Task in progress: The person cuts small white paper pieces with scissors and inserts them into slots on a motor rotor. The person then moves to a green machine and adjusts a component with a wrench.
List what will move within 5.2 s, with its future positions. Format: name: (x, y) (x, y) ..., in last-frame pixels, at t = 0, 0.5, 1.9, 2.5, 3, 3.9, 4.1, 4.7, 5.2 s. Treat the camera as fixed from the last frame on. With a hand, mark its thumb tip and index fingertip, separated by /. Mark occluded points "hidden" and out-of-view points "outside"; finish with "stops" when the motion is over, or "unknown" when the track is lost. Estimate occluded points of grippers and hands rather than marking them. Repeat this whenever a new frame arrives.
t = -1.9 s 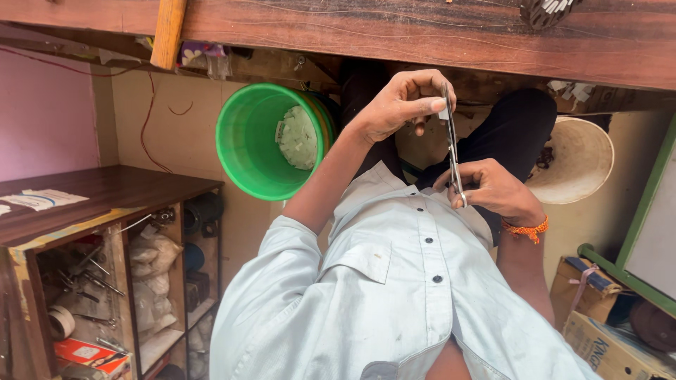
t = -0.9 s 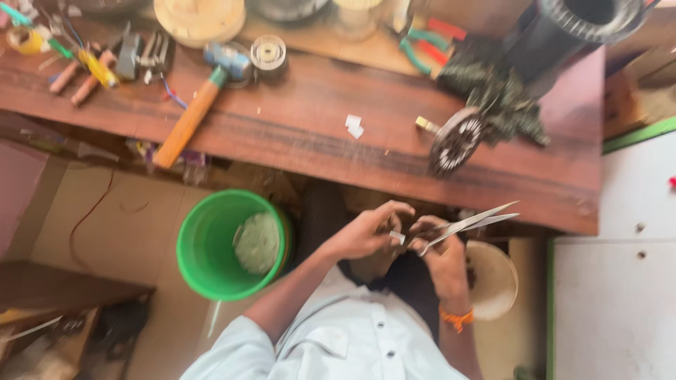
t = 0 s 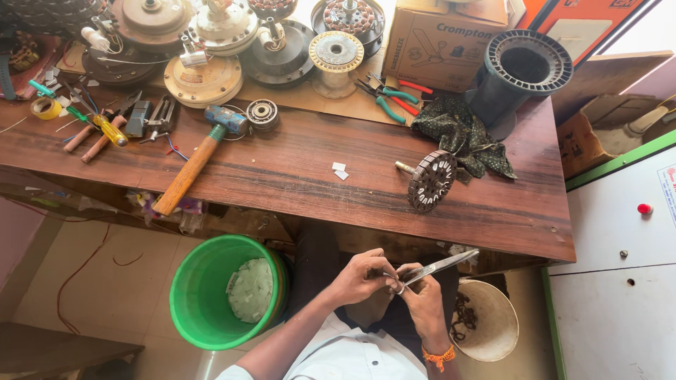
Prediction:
steel scissors: (428, 270) (404, 255) (370, 293) (383, 307) (503, 214) (484, 204) stops
small white paper piece: (396, 281) (379, 251) (357, 260) (362, 273) (365, 262) (388, 276) (384, 280) (391, 268) (396, 275)
left hand: (391, 282)/(392, 277) (383, 251)/(387, 245) (356, 256)/(361, 256) (358, 269)/(360, 267) (366, 259)/(365, 259) (387, 278)/(385, 271) (382, 285)/(378, 281) (388, 271)/(383, 272) (393, 283)/(397, 263)
right hand: (392, 280)/(394, 274) (374, 290)/(372, 274) (374, 350)/(363, 332) (394, 350)/(385, 337) (495, 242)/(510, 221) (387, 283)/(392, 280) (386, 288)/(389, 285) (397, 267)/(400, 261) (398, 271)/(401, 272)

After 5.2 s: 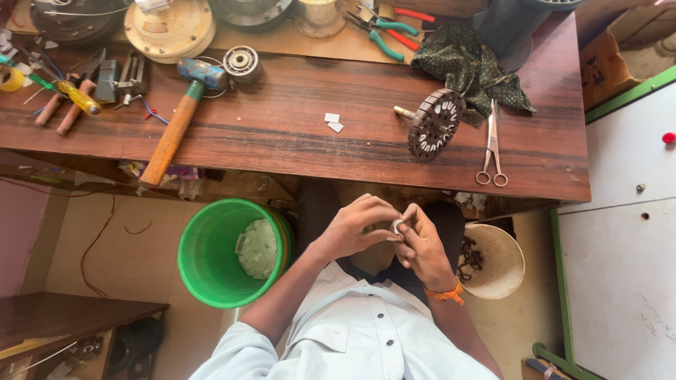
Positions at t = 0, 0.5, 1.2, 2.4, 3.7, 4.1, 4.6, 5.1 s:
small white paper piece: (397, 226) (398, 222) (450, 173) (434, 124) hidden hidden hidden hidden
small white paper piece: (332, 117) (332, 117) (332, 117) (332, 117) hidden (337, 119) (351, 129) (362, 210)
left hand: (394, 235)/(398, 214) (398, 225)/(389, 225) (398, 163)/(394, 144) (426, 149)/(421, 109) (354, 115)/(342, 99) (334, 118)/(331, 111) (346, 131)/(342, 122) (360, 211)/(357, 203)
right hand: (400, 222)/(403, 223) (404, 234)/(407, 226) (451, 175)/(456, 178) (435, 118)/(438, 114) (446, 118)/(448, 113) (451, 116)/(450, 111) (467, 126)/(464, 121) (371, 213)/(368, 208)

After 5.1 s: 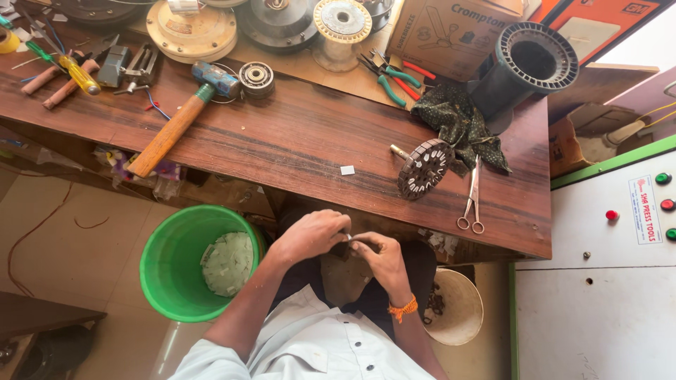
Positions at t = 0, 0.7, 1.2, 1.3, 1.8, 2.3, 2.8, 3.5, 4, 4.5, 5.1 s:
steel scissors: (473, 196) (473, 196) (472, 194) (471, 194) (463, 231) (380, 263) (360, 265) (373, 257) (368, 257) (361, 273) (368, 286)
small white paper piece: (349, 239) (368, 256) (356, 253) (350, 246) (357, 234) (367, 230) (355, 230) (366, 229) (363, 228) (358, 240) (359, 262)
left hand: (345, 240)/(343, 231) (369, 260)/(366, 254) (363, 258)/(360, 258) (358, 251)/(357, 251) (358, 233)/(361, 231) (365, 225)/(364, 218) (345, 229)/(349, 228) (360, 231)/(366, 225) (358, 230)/(363, 224) (355, 242)/(355, 240) (355, 266)/(353, 259)
right hand: (354, 243)/(352, 238) (368, 260)/(369, 258) (466, 221)/(484, 218) (465, 220)/(479, 219) (451, 254)/(470, 231) (364, 303)/(353, 267) (343, 314)/(318, 290) (356, 322)/(332, 297) (350, 322)/(332, 297) (354, 339)/(345, 323) (381, 352)/(368, 337)

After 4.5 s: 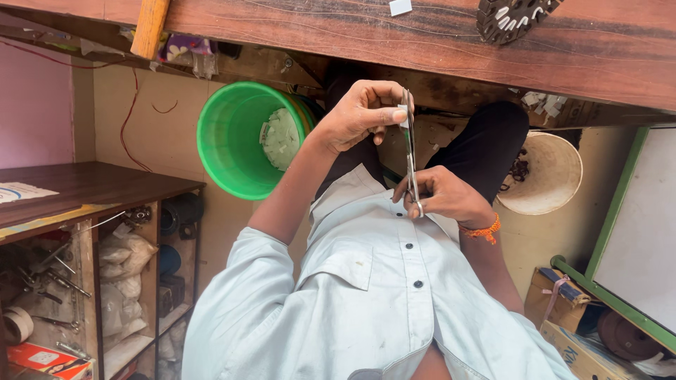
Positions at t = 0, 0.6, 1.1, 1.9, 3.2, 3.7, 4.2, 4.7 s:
steel scissors: (410, 156) (421, 170) (535, 117) (483, 113) (477, 118) (464, 97) (403, 143) (401, 141)
small white paper piece: (404, 115) (405, 144) (406, 107) (425, 128) (435, 138) (423, 110) (401, 99) (394, 95)
left hand: (404, 113)/(406, 110) (404, 145)/(404, 135) (420, 113)/(434, 103) (433, 138)/(440, 130) (427, 143)/(431, 136) (425, 105)/(433, 92) (402, 93)/(413, 80) (393, 87)/(401, 89)
right hand: (405, 220)/(397, 202) (436, 232)/(423, 214) (465, 161)/(456, 132) (434, 141)/(437, 121) (424, 141)/(433, 130) (418, 139)/(422, 121) (402, 205)/(375, 170) (392, 196)/(378, 168)

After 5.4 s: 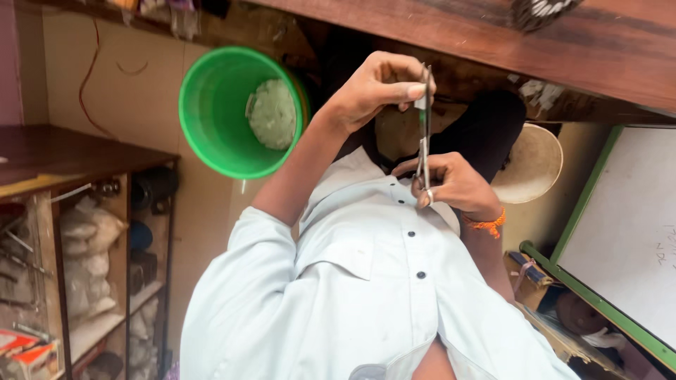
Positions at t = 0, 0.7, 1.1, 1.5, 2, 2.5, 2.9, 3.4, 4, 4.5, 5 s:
steel scissors: (426, 139) (458, 135) outside outside stops
slotted motor rotor with shaft: (544, 9) (544, 9) (544, 9) (544, 9) (544, 9) (544, 9) (544, 9) (544, 9) (544, 9) (544, 9) outside
small white paper piece: (420, 99) (437, 80) (408, 91) (417, 93) (467, 108) (443, 119) (456, 99) (471, 106) (457, 118) (483, 107) outside
left hand: (421, 92)/(428, 90) (436, 73)/(435, 75) (407, 88)/(411, 79) (414, 92)/(415, 85) (462, 109)/(462, 103) (442, 115)/(444, 107) (448, 101)/(448, 94) (471, 121)/(485, 92) (461, 104)/(448, 108) (486, 91)/(490, 87) (524, 8)/outside
right hand: (413, 207)/(398, 177) (447, 199)/(438, 171) (626, 110)/(654, 80) (579, 55)/(583, 37) (461, 115)/(462, 109) (446, 114)/(450, 113) (457, 102)/(466, 91) (474, 102)/(478, 106) (459, 118)/(462, 111) (496, 111)/(492, 111) outside

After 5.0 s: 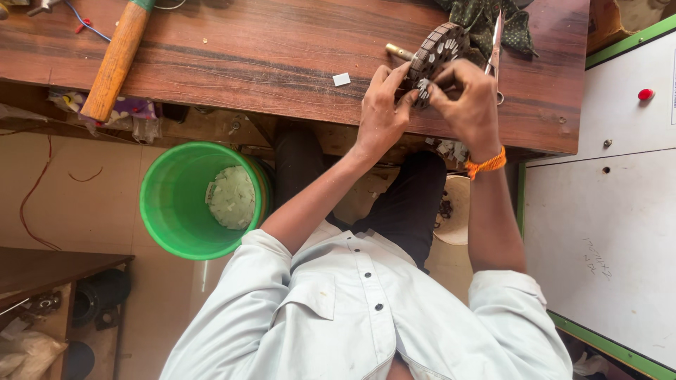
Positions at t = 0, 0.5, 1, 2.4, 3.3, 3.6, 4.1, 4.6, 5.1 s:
slotted motor rotor with shaft: (434, 61) (434, 64) (435, 63) (443, 67) hidden hidden (408, 82) stops
small white paper piece: (426, 87) (432, 70) hidden hidden hidden hidden hidden hidden hidden
small white paper piece: (341, 79) (341, 79) (341, 79) (352, 100) hidden hidden hidden hidden hidden
white bucket with dark scraps: (453, 210) (453, 210) (453, 210) (453, 210) (453, 210) (453, 210) (453, 210) (453, 210) (462, 233)
left hand: (414, 94)/(411, 63) (420, 82)/(419, 39) (415, 83)/(414, 45) (345, 121)/(341, 98) (297, 155)/(295, 157) (287, 160)/(284, 161) (272, 174)/(268, 178) (344, 189)/(342, 189) (343, 165)/(339, 161)
right hand: (433, 84)/(436, 83) (430, 64)/(436, 58) (434, 67)/(438, 62) (448, 80)/(449, 68) unknown

